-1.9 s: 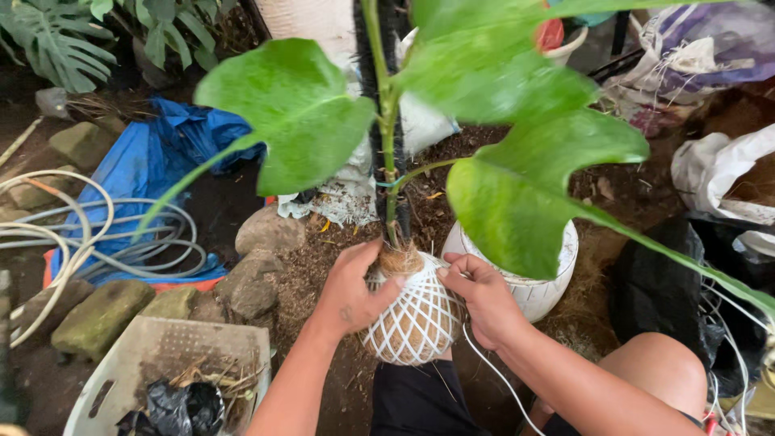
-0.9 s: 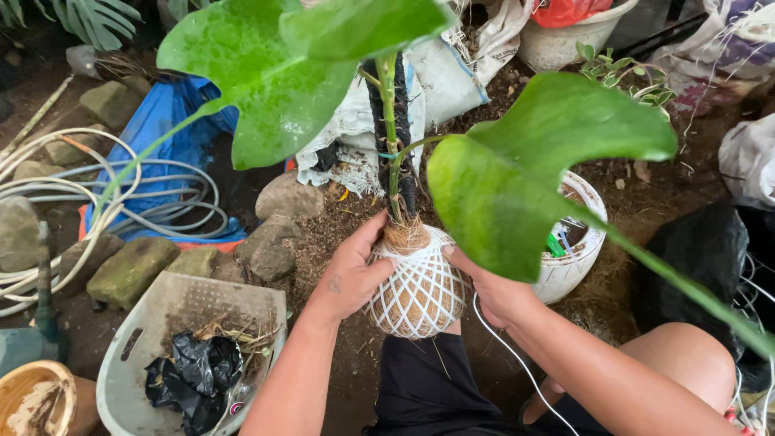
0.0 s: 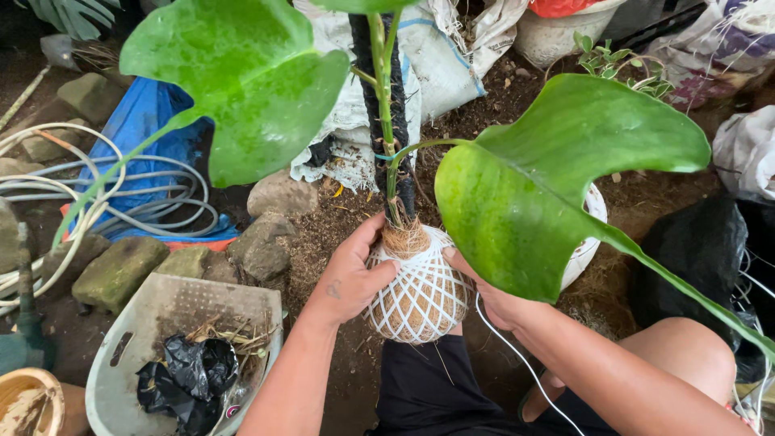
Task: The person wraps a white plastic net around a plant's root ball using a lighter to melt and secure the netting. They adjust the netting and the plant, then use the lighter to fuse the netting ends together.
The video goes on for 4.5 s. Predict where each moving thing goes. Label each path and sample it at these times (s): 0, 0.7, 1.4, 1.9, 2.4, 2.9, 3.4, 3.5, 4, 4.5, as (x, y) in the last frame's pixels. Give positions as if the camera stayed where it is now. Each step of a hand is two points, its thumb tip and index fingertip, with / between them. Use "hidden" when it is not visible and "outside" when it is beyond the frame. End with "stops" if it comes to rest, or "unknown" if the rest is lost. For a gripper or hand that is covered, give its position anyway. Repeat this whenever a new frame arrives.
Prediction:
plant with netted root ball and support pole: (414, 286) (411, 292) (409, 288) (412, 287) (415, 281) (412, 282) (401, 285) (396, 286) (446, 275) (463, 259)
white plastic cord: (524, 361) (529, 364) (526, 366) (575, 402) (599, 384) (587, 384) (559, 381) (551, 374) (563, 393) (590, 414)
left hand: (397, 263)/(398, 210) (386, 263)/(392, 211) (345, 241)/(358, 249) (408, 258)/(387, 225) (391, 266)/(374, 228) (390, 266)/(380, 235) (372, 265)/(365, 236) (364, 264)/(358, 236) (391, 233)/(406, 206) (483, 310)/(480, 259)
right hand: (451, 254)/(458, 223) (460, 243)/(450, 226) (448, 253)/(450, 229) (436, 264)/(440, 267) (474, 290)/(485, 305) (469, 295)/(477, 304) (448, 291)/(450, 298) (442, 292)/(447, 299) (486, 300)/(507, 319) (468, 294)/(486, 315)

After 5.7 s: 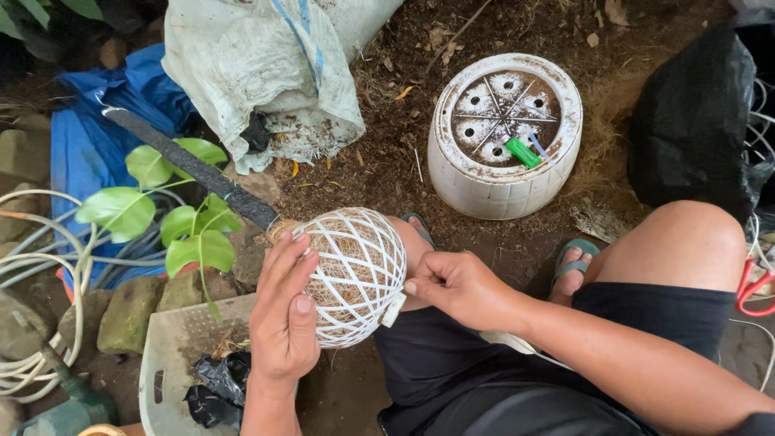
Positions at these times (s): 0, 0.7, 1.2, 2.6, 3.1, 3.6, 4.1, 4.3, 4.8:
plant with netted root ball and support pole: (349, 275) (338, 265) (353, 263) (362, 272) (354, 271) (354, 270) (365, 264) stops
white plastic cord: (545, 357) (556, 345) (569, 345) (600, 342) (593, 341) (595, 340) (368, 348) (362, 349) (497, 357)
left hand: (304, 291)/(313, 257) (314, 318)/(276, 269) (366, 309)/(333, 262) (360, 314)/(359, 254) (361, 308)/(355, 252) (358, 313)/(368, 281) (362, 311)/(369, 307) (359, 314)/(361, 315) (361, 319)/(360, 320)
right hand: (411, 287)/(426, 295) (405, 261)/(395, 210) (404, 271)/(393, 207) (406, 265)/(428, 256) (399, 266)/(420, 252) (398, 260)/(414, 250) (390, 379)/(387, 371) (425, 409)/(408, 394) (538, 138)/(542, 134)

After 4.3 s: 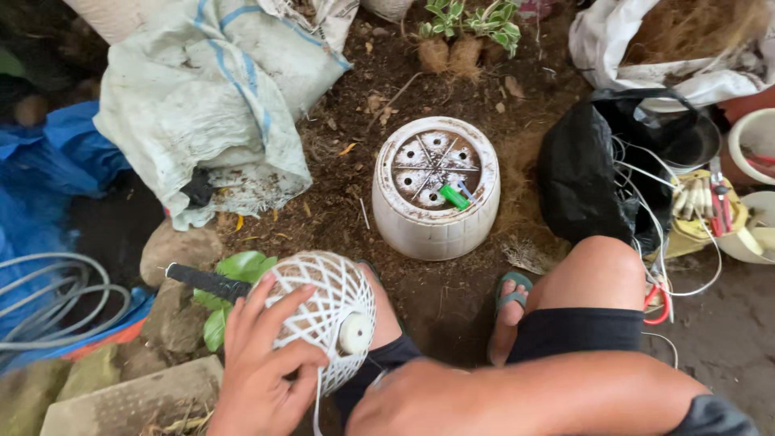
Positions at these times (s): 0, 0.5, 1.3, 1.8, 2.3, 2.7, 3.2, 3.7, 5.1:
white plastic cord: (318, 400) (447, 389) (438, 382) (443, 380) (436, 377) (434, 384) (450, 397) (456, 398) (458, 387)
green lighter: (454, 196) (454, 196) (443, 192) (430, 201) (408, 216) (349, 307) (401, 296) (409, 305) (408, 299)
translucent glue stick: (466, 191) hidden hidden (466, 188) (374, 209) (339, 297) (345, 294) stops
right hand: outside (466, 187)/(468, 184) (457, 196)/(456, 195) (474, 176)/(476, 166) (412, 234)/(410, 222) (371, 308)/(357, 288) (421, 261)/(411, 258) (420, 266)/(412, 294) (416, 264)/(407, 292)

